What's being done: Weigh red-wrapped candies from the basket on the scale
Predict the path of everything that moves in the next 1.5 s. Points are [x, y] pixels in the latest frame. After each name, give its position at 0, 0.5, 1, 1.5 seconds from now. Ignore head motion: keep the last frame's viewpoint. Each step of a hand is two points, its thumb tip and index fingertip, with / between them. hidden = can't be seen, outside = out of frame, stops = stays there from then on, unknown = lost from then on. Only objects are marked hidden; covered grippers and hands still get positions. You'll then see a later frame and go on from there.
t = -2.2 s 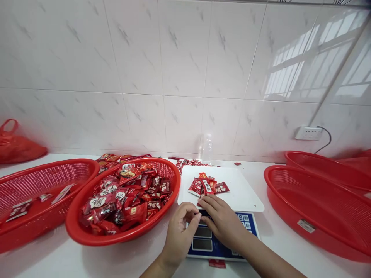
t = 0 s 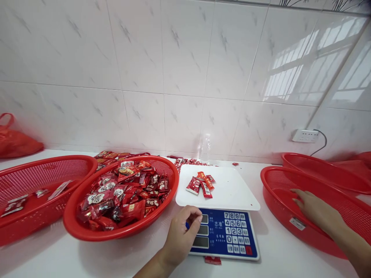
small bunch of red and orange wrapped candies: [201, 185] [201, 185] [196, 186] [208, 181]
right hand: [295, 195]/[290, 191] [209, 195]/[209, 176] [192, 193]/[192, 182] [204, 182]/[208, 181]

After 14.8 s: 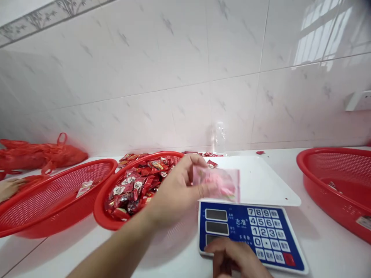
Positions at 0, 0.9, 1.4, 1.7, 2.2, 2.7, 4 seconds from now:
pink peach candy packet: [218, 185] [236, 228] [229, 230] [230, 231] [234, 239] [239, 239] [227, 229]
left hand: [214, 185]/[205, 170] [218, 217]/[218, 239] [217, 214]/[214, 232] [221, 217]/[226, 237] [229, 230]/[224, 244] [238, 247]/[234, 261] [218, 221]/[221, 228]

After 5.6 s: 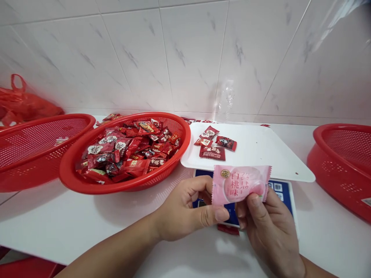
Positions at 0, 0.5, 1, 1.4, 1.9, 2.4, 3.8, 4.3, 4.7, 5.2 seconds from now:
pink peach candy packet: [241, 185] [236, 182] [234, 181] [234, 194] [219, 224] [231, 204] [233, 210] [234, 211] [236, 216] [236, 215]
left hand: [228, 216]/[224, 206] [210, 193]/[212, 203] [209, 191]/[209, 200] [212, 180]/[220, 181] [222, 195]/[218, 183] [227, 208]/[218, 194] [241, 234]/[224, 224] [241, 234]/[225, 228] [243, 232]/[229, 235] [237, 225]/[237, 228]
right hand: [248, 197]/[244, 202] [250, 205]/[240, 207] [245, 207]/[240, 201] [235, 208]/[233, 204] [224, 220]/[231, 179] [231, 210]/[226, 194] [235, 209]/[224, 195] [231, 217]/[229, 240] [233, 216]/[232, 242] [250, 221]/[225, 227]

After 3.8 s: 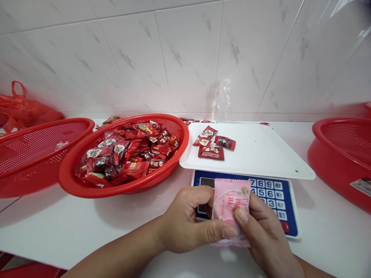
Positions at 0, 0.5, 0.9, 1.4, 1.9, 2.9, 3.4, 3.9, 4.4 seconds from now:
pink peach candy packet: [231, 211] [233, 212] [235, 217] [235, 216] [229, 218] [226, 205] [233, 205] [236, 214] [232, 212]
left hand: [239, 235]/[223, 226] [240, 235]/[224, 229] [242, 233]/[228, 237] [235, 227]/[236, 229] [232, 209]/[230, 232] [216, 195]/[227, 227] [214, 188]/[221, 226] [232, 206]/[235, 227] [230, 202]/[233, 227]
right hand: [234, 210]/[222, 196] [230, 218]/[229, 242] [232, 217]/[232, 243] [249, 221]/[225, 228] [240, 220]/[218, 237] [225, 223]/[229, 246] [243, 215]/[231, 236] [230, 219]/[236, 241] [227, 220]/[224, 232]

